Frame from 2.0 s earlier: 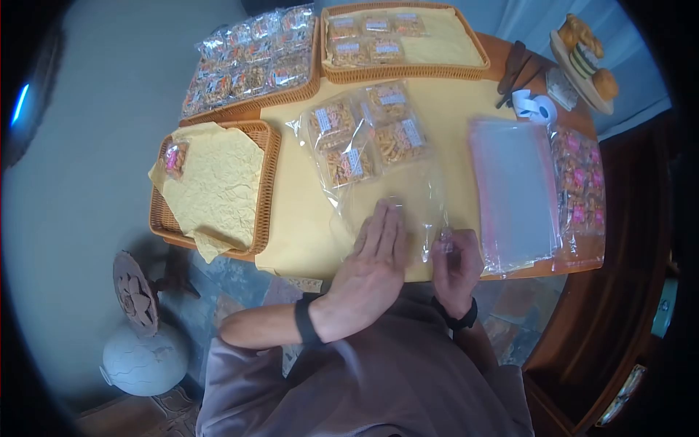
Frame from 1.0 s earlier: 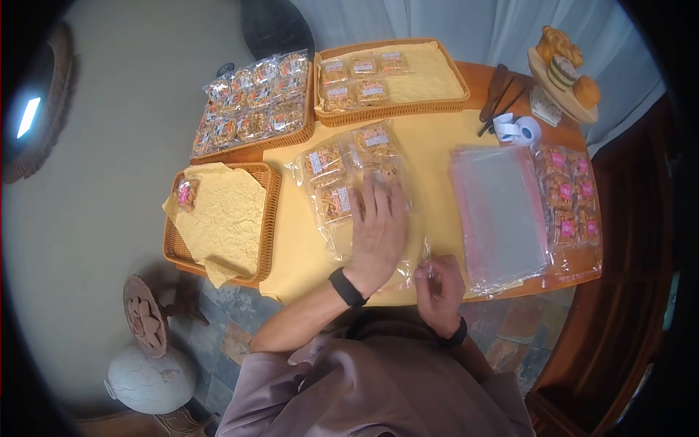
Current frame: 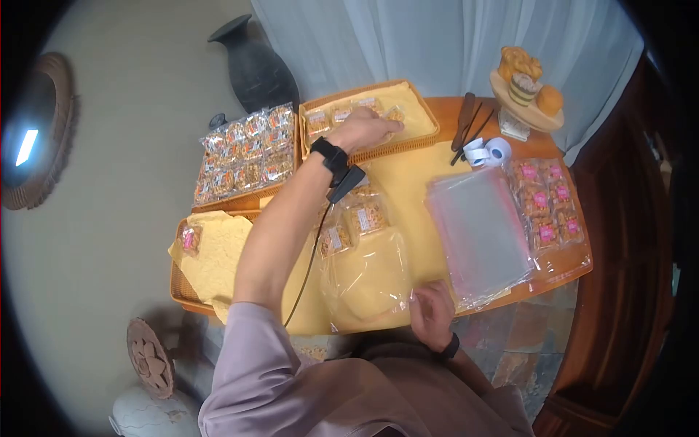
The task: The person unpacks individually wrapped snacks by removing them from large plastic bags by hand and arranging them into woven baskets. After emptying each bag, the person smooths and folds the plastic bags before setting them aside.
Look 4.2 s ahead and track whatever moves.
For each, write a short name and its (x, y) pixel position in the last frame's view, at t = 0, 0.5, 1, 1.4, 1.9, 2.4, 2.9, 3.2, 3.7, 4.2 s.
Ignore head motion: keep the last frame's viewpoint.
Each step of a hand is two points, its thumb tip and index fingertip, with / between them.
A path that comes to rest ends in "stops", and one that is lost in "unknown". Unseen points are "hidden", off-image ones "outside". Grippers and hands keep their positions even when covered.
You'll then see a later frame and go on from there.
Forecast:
large clear plastic bag: (364, 262) (362, 254) (363, 258) (358, 258) (353, 245) (357, 244) (363, 247) stops
wrapped square golden snack: (390, 118) (385, 129) stops
wrapped square golden snack: (335, 238) (335, 238) (335, 238) (335, 238) (335, 238) (337, 253) (341, 279) (346, 294) (384, 330) (395, 91)
left hand: (402, 129)/(382, 131) (389, 137)/(375, 122) (406, 161)/(391, 131) (361, 179)/(353, 164) (365, 329)/(371, 300) (373, 294)/(357, 263) (378, 292)/(355, 267) (370, 296)/(356, 273) (391, 352)/(387, 330) (308, 301)/(289, 289)
right hand: (414, 295)/(417, 290) (409, 295)/(412, 292) (407, 296)/(410, 291) (407, 296)/(410, 293) (404, 297)/(408, 292) (409, 297)/(411, 291) (428, 300)/(429, 294) (417, 313)/(418, 308) (415, 327)/(420, 286) (404, 82)/(408, 83)

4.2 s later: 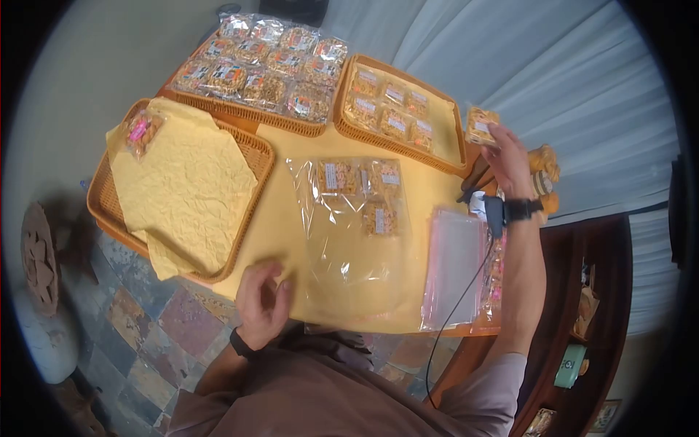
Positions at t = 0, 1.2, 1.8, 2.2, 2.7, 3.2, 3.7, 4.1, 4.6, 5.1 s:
wrapped square golden snack: (482, 126) (439, 116) stops
wrapped square golden snack: (380, 220) (380, 220) (380, 220) (385, 210) (382, 216) (482, 299) (451, 143) (443, 148) stops
left hand: (289, 282)/(275, 263) (298, 284)/(290, 266) (297, 281)/(294, 267) (300, 280)/(295, 270) (299, 279)/(297, 269) (302, 279)/(301, 268) (293, 278)/(292, 269) (297, 280)/(295, 271) (297, 280)/(294, 272) (310, 251)/(305, 228)
right hand: (493, 125)/(489, 125) (457, 138)/(457, 128) (380, 291)/(382, 260) (394, 233)/(388, 229) (390, 223)/(379, 234) (490, 293)/(480, 279) (457, 140)/(457, 146) (449, 154)/(451, 156) (452, 262)/(443, 248) (366, 301)/(366, 260)

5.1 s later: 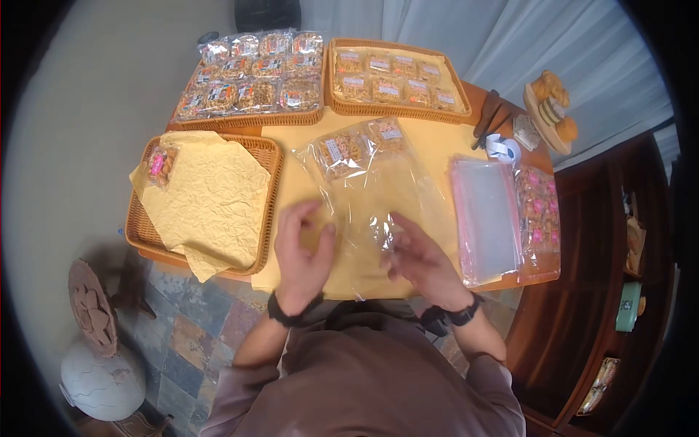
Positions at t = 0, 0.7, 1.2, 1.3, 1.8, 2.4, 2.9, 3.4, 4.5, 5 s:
large clear plastic bag: (374, 202) (383, 193) (387, 199) (390, 203) (391, 206) (388, 191) (381, 184) (384, 188) stops
wrapped square golden snack: (342, 150) (353, 162) (406, 253) (433, 279) (490, 82) (353, 37) (347, 44) (343, 47) (345, 52) (348, 49)
left hand: (327, 224)/(316, 202) (333, 151)/(330, 148) (338, 159)/(334, 155) (337, 160)/(331, 154) (326, 156)/(321, 151) (328, 156)/(327, 151) (330, 158)/(329, 151) stops
right hand: (392, 262)/(387, 223) (368, 171)/(368, 165) (431, 257)/(426, 240) (457, 271)/(452, 251) (504, 73)/(492, 68) (353, 31)/(352, 27) (349, 40)/(345, 34) (342, 54)/(346, 33) (339, 69)/(344, 45) (342, 57)/(350, 33)

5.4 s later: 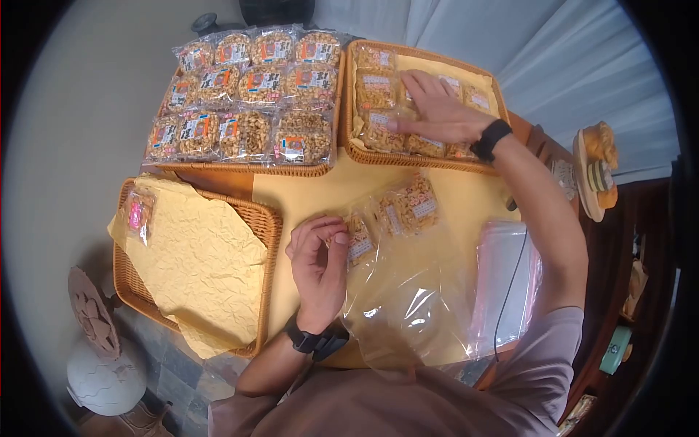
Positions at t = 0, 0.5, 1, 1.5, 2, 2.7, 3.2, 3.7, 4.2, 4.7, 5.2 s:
wrapped square golden snack: (356, 240) (356, 240) (356, 240) (356, 240) (356, 240) (359, 250) (369, 266) (474, 382) (537, 308) (485, 94) (419, 53)
left hand: (342, 235)/(345, 230) (340, 234)/(345, 229) (345, 234)/(347, 229) (342, 232)/(345, 229) (330, 224)/(336, 220) (339, 226)/(337, 216) (342, 229)/(341, 219) (344, 226)/(341, 215) (343, 227)/(344, 218) (351, 234)/(350, 227) (353, 240)/(357, 234)
right hand: (393, 122)/(409, 75) (406, 99)/(427, 62) (424, 110)/(443, 82) (414, 112)/(429, 80) (505, 326)/(499, 292) (381, 305)/(390, 256) (376, 292)/(387, 278) (487, 392)/(490, 379) (551, 328)/(552, 314) (503, 99)/(498, 84) (425, 48)/(420, 42)

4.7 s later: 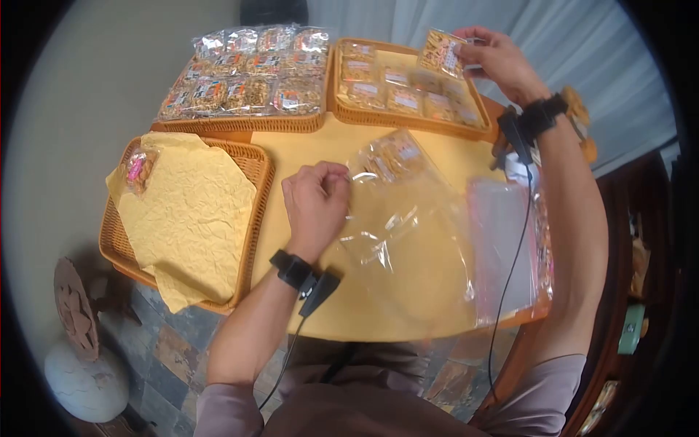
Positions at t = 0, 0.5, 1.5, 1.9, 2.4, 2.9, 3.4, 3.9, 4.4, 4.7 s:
large clear plastic bag: (406, 229) (405, 200) (398, 210) (407, 225) (407, 231) (407, 216) (392, 228) (412, 234) (407, 232) (405, 232)
wrapped square golden snack: (443, 54) (395, 49) (388, 54) stops
wrapped square golden snack: (400, 154) (400, 154) (400, 154) (400, 154) (400, 154) (400, 154) (388, 156) (432, 222) (469, 296) (547, 282)
left hand: (339, 177)/(338, 173) (342, 180)/(345, 173) (344, 179)/(345, 174) (343, 178)/(344, 174) (340, 176)/(341, 174) (346, 172)/(340, 163) (358, 183)/(352, 162) (357, 182)/(352, 169) stops
right hand: (454, 48)/(451, 42) (399, 41)/(394, 38) (360, 64)/(381, 48) (423, 70)/(424, 48) (480, 365)/(470, 352) (406, 192)/(403, 176) (404, 166)/(394, 173) (454, 236)/(451, 231) (490, 300)/(492, 282) (572, 273)/(562, 246)

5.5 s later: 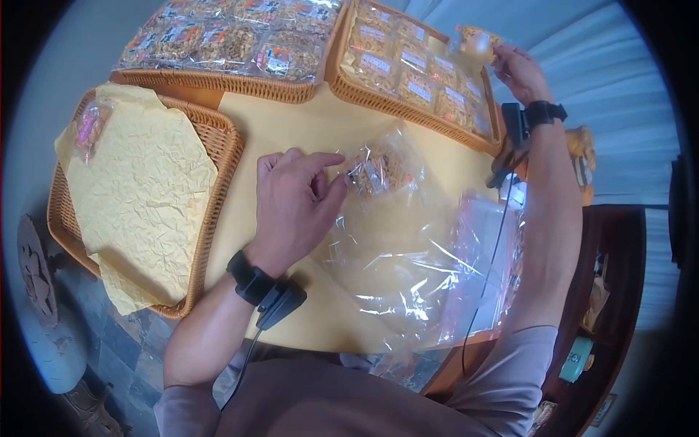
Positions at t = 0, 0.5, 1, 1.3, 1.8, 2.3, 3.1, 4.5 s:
large clear plastic bag: (393, 240) (403, 244) (403, 243) (402, 244) (407, 246) (406, 247) (402, 241) (360, 205)
wrapped square golden snack: (477, 44) (453, 43) (479, 41) (450, 36) (450, 42) (449, 52) hidden hidden
right hand: (494, 44)/(492, 48) (465, 43)/(465, 50) (487, 34)/(491, 35) (458, 30)/(465, 28) (457, 31)/(464, 33) (454, 49)/(463, 55) (424, 61)/(432, 59) unknown

